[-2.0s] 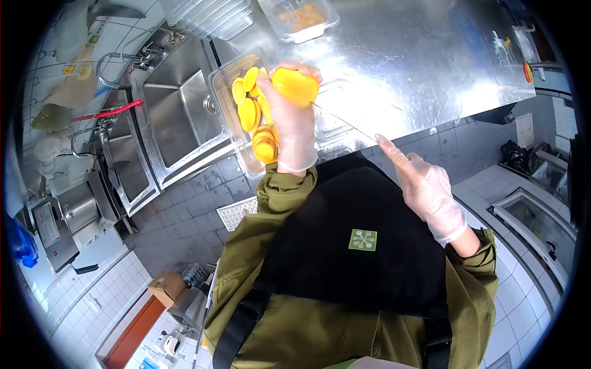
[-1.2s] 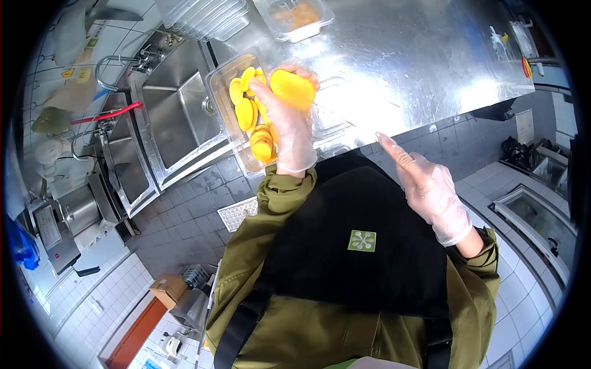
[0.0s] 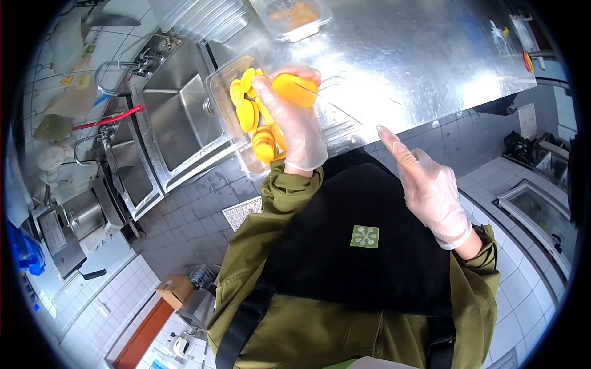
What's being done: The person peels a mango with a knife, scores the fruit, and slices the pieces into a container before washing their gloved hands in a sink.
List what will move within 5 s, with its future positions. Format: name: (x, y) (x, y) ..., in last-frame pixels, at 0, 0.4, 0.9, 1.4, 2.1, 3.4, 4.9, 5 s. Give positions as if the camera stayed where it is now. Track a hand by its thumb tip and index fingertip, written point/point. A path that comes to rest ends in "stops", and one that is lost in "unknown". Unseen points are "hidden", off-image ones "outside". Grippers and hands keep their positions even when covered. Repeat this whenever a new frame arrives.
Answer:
mango half: (295, 90) (300, 91) (290, 90) (296, 91) (310, 92) (312, 94) (317, 90) (316, 89)
kitchen knife: (355, 120) (343, 111) (350, 116) (345, 111) (370, 113) (351, 120) (350, 113) (349, 111)
left hand: (254, 83)/(299, 74) (258, 81)/(304, 74) (249, 81)/(291, 74) (256, 83)/(298, 75) (290, 82)/(308, 71) (275, 95)/(308, 80) (292, 79)/(317, 67) (290, 77)/(315, 66)
right hand: (408, 168)/(388, 134) (401, 153)/(374, 122) (410, 161)/(385, 128) (403, 153)/(375, 121) (411, 150)/(395, 121) (401, 157)/(376, 128) (398, 150)/(377, 124) (399, 150)/(378, 125)

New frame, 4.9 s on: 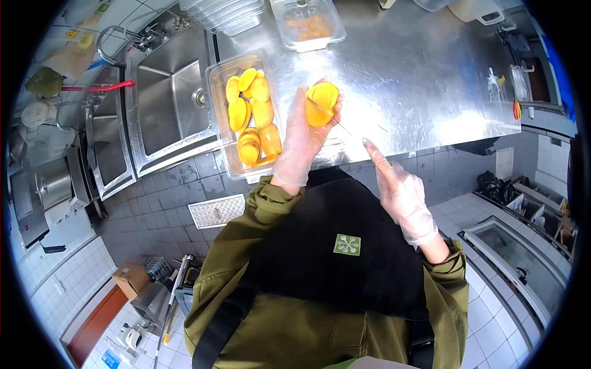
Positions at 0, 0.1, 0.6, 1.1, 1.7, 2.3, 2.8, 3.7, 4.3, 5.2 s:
mango half: (320, 104) (320, 103) (305, 94) (318, 97) (312, 92) (315, 95) (315, 95) (317, 96) (326, 98) (328, 96)
kitchen knife: (347, 132) (347, 131) (359, 138) (348, 133) (351, 138) (351, 138) (346, 138) (351, 144) (356, 128) (363, 131)
left hand: (300, 88)/(325, 83) (299, 86)/(323, 82) (282, 81)/(306, 73) (297, 82)/(323, 75) (287, 77)/(315, 71) (290, 81)/(319, 74) (292, 80)/(321, 73) (292, 80)/(322, 76) (306, 81)/(333, 78) (307, 87)/(331, 81)
right hand: (385, 174)/(371, 147) (386, 174)/(372, 148) (397, 180)/(383, 152) (387, 176)/(373, 148) (391, 180)/(377, 151) (391, 177)/(375, 150) (388, 179)/(372, 151) (390, 182)/(376, 156) (394, 176)/(384, 150) (402, 178)/(391, 146)

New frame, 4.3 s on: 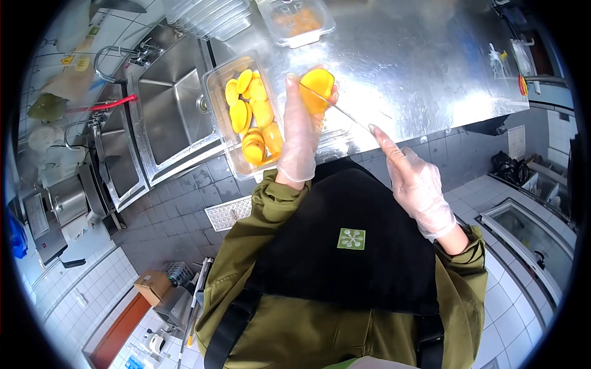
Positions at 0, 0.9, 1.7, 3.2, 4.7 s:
mango half: (316, 90) (316, 88) (315, 87) (304, 89) (312, 110)
kitchen knife: (350, 117) (357, 120) (360, 117) (368, 110) (332, 85)
left hand: (292, 76)/(321, 70) (293, 82)/(319, 73) (287, 81)/(317, 73) (280, 77)/(310, 74) (304, 117)/(309, 114)
right hand: (395, 163)/(380, 137) (404, 164)/(387, 132) (403, 162)/(387, 129) (396, 153)/(391, 123) (361, 109)/(351, 121)

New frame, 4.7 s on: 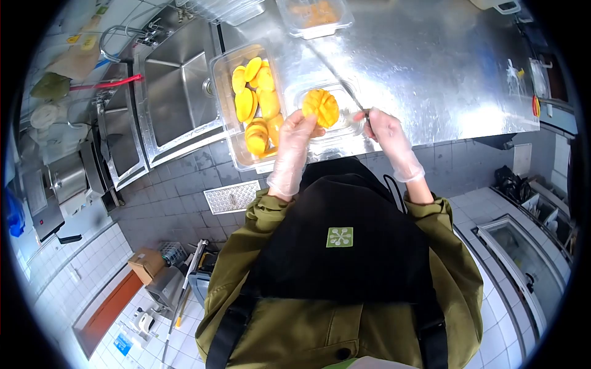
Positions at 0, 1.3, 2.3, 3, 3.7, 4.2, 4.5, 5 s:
kitchen knife: (344, 84) (337, 113) (341, 125) (337, 101) (325, 102) (329, 113) (322, 119) (315, 99)
left hand: (311, 114)/(317, 111) (320, 123)/(318, 114) (324, 121)/(323, 113) (322, 119)/(320, 118) (326, 124)/(322, 124) (309, 114)/(311, 109) (317, 116)/(318, 108) (321, 120)/(319, 114)
right hand: (371, 113)/(360, 124) (360, 132)/(358, 140) (370, 140)/(375, 147) (360, 123)/(361, 132) (347, 121)/(353, 127) (354, 136)/(354, 139) (344, 142)/(349, 140) (334, 127)/(340, 129)

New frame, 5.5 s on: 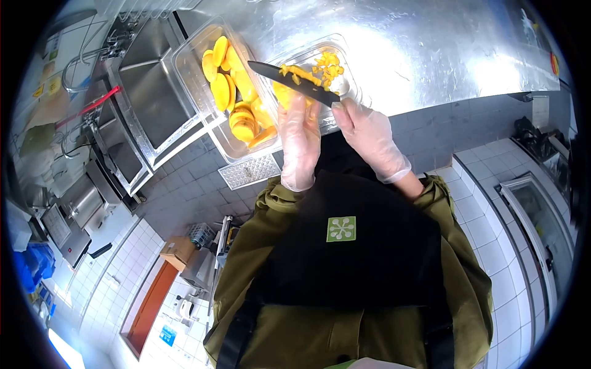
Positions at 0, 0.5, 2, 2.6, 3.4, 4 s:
mango half: (294, 89) (296, 84) (299, 97) (302, 96) (307, 94) (312, 91)
kitchen knife: (305, 87) (300, 92) (291, 77) (304, 95) (307, 96) (314, 104)
left hand: (299, 98)/(296, 85) (300, 96)/(293, 83) (299, 109)/(293, 90) (297, 112)/(296, 93) (307, 113)/(306, 100) (296, 103)/(301, 91)
right hand: (336, 111)/(343, 104) (334, 111)/(346, 111) (325, 96)/(336, 101) (340, 113)/(347, 115) (348, 112)/(347, 117) (357, 118)/(362, 121)

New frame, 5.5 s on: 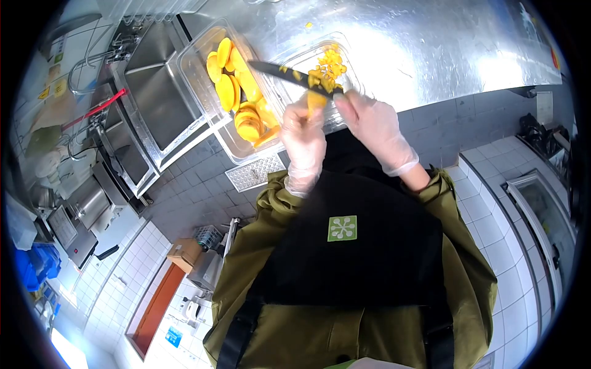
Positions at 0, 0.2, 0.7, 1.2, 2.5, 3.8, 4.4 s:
mango half: (317, 97) (311, 97) (312, 92) (311, 97) (307, 98) (299, 99) (296, 100)
kitchen knife: (303, 80) (305, 80) (303, 96) (304, 68) (300, 66) (290, 73) (298, 71)
left hand: (321, 111)/(311, 113) (311, 106)/(305, 112) (299, 101)/(300, 100) (305, 107)/(303, 110) (303, 114)/(291, 109) (293, 114)/(290, 87) (289, 119)/(285, 88)
right hand: (340, 103)/(351, 102) (340, 102)/(348, 103) (342, 115)/(352, 117) (338, 93)/(347, 97) (333, 90)/(344, 97) (326, 97)/(335, 98) (335, 89)/(344, 99)

